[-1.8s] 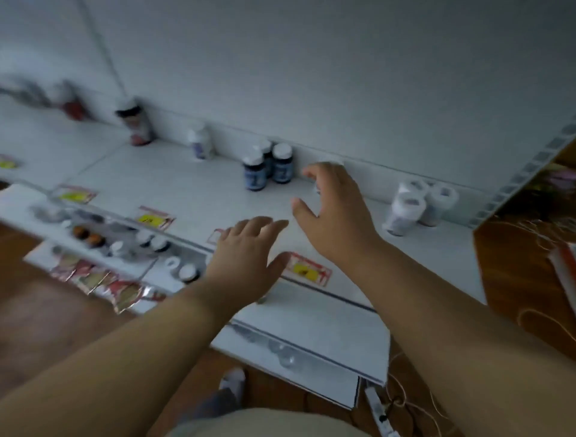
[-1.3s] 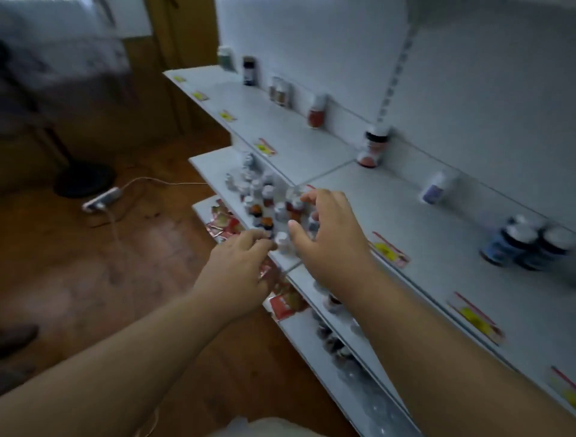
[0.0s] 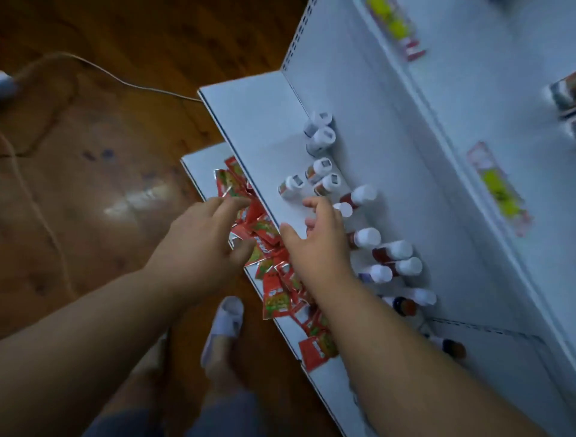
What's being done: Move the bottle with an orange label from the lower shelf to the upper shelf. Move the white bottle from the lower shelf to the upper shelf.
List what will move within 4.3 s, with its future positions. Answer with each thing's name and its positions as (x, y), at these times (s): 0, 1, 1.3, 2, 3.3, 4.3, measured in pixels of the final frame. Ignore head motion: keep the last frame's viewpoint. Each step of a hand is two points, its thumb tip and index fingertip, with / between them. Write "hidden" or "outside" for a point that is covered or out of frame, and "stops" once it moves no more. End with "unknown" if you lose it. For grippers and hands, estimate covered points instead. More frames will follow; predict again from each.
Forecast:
white bottle with orange label: (291, 187) (219, 216) (270, 121) outside outside outside
left hand: (256, 236)/(245, 200) (172, 202)/(207, 214) unknown
right hand: (282, 220)/(301, 198) (221, 196)/(226, 181) (329, 16)/outside outside outside outside

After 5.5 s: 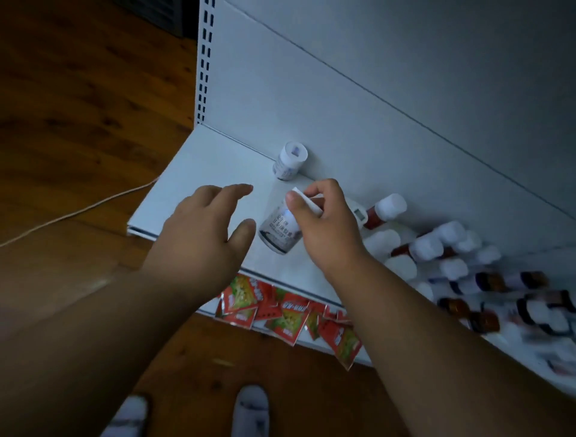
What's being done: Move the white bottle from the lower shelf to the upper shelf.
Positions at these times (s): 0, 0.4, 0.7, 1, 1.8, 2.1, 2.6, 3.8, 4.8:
white bottle with white label: (288, 222) hidden hidden hidden hidden hidden outside outside hidden

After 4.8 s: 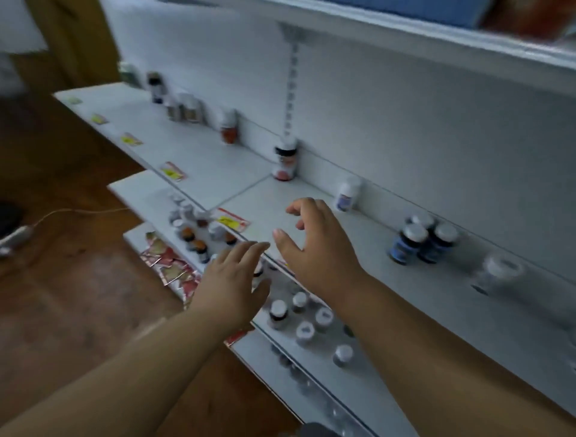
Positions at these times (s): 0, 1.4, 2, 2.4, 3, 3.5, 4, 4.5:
white bottle with white label: (176, 176) (176, 176) (176, 176) (173, 175) (142, 183) (39, 148) (34, 129) (52, 188)
left hand: (269, 280)/(264, 244) (27, 151)/(25, 139) (69, 163)/(75, 155) (126, 176)/(128, 169) (111, 170)/(117, 171) (5, 127)/(27, 137) outside/(29, 116) (23, 152)/(74, 174)
right hand: (277, 232)/(286, 213) (48, 146)/(56, 141) (96, 157)/(110, 154) (156, 175)/(167, 168) (135, 175)/(140, 173) (36, 133)/(37, 135) (21, 102)/(42, 114) (34, 152)/(77, 168)

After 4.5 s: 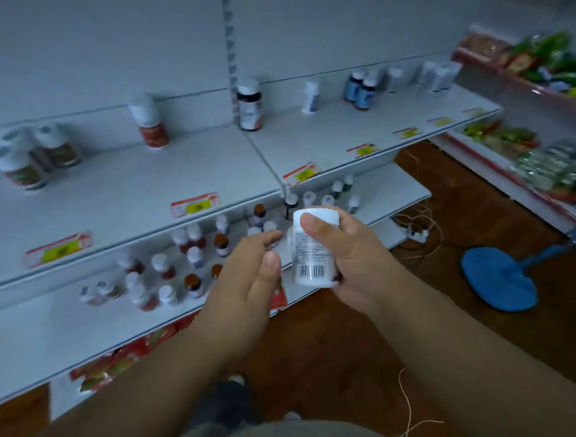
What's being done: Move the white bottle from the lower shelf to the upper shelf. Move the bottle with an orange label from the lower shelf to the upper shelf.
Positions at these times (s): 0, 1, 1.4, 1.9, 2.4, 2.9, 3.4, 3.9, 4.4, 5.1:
white bottle with white label: (315, 247) (567, 127) (515, 78) (471, 75) (463, 73) (483, 59) hidden hidden hidden hidden
left hand: (273, 251)/(286, 231) (564, 126)/(549, 134) (512, 85)/(492, 91) (463, 97)/(437, 89) (454, 98)/(429, 92) (452, 96)/(430, 85) (406, 167)/(375, 168) (285, 237)/(252, 239) (89, 354)/(46, 356) (84, 330)/(59, 332)
right hand: (301, 223)/(297, 213) (575, 108)/(567, 111) (510, 70)/(517, 60) (464, 81)/(464, 69) (456, 85)/(452, 73) (458, 76)/(454, 61) (405, 129)/(389, 112) (268, 205)/(251, 200) (68, 345)/(43, 332) (81, 309)/(77, 297)

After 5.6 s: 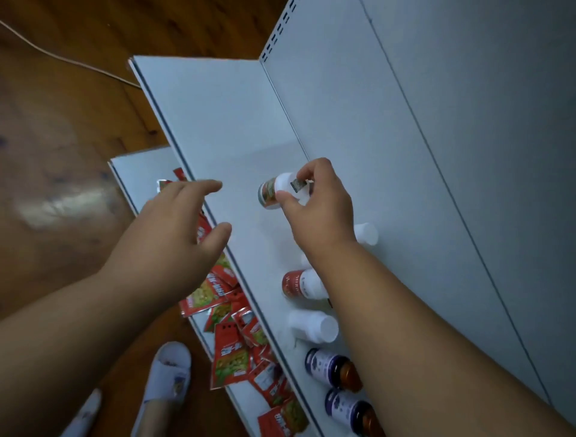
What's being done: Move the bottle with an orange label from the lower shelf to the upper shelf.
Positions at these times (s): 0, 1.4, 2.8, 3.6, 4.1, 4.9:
white bottle with orange label: (281, 190) hidden outside outside stops

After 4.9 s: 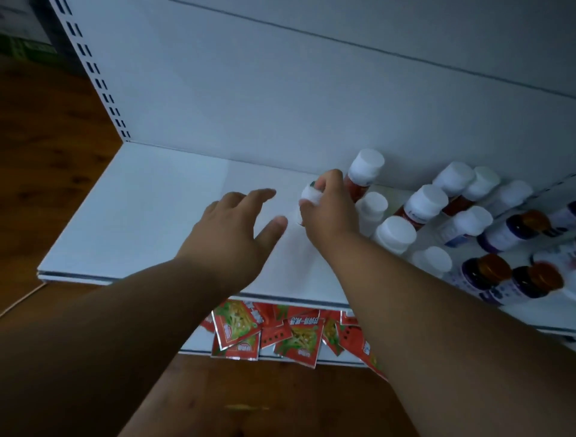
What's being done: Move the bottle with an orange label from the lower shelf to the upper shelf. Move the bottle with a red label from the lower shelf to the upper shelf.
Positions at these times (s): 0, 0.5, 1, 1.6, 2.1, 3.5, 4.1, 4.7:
white bottle with red label: (393, 237) (393, 237) (393, 237) (393, 237) (393, 237) (393, 237) (373, 232) hidden

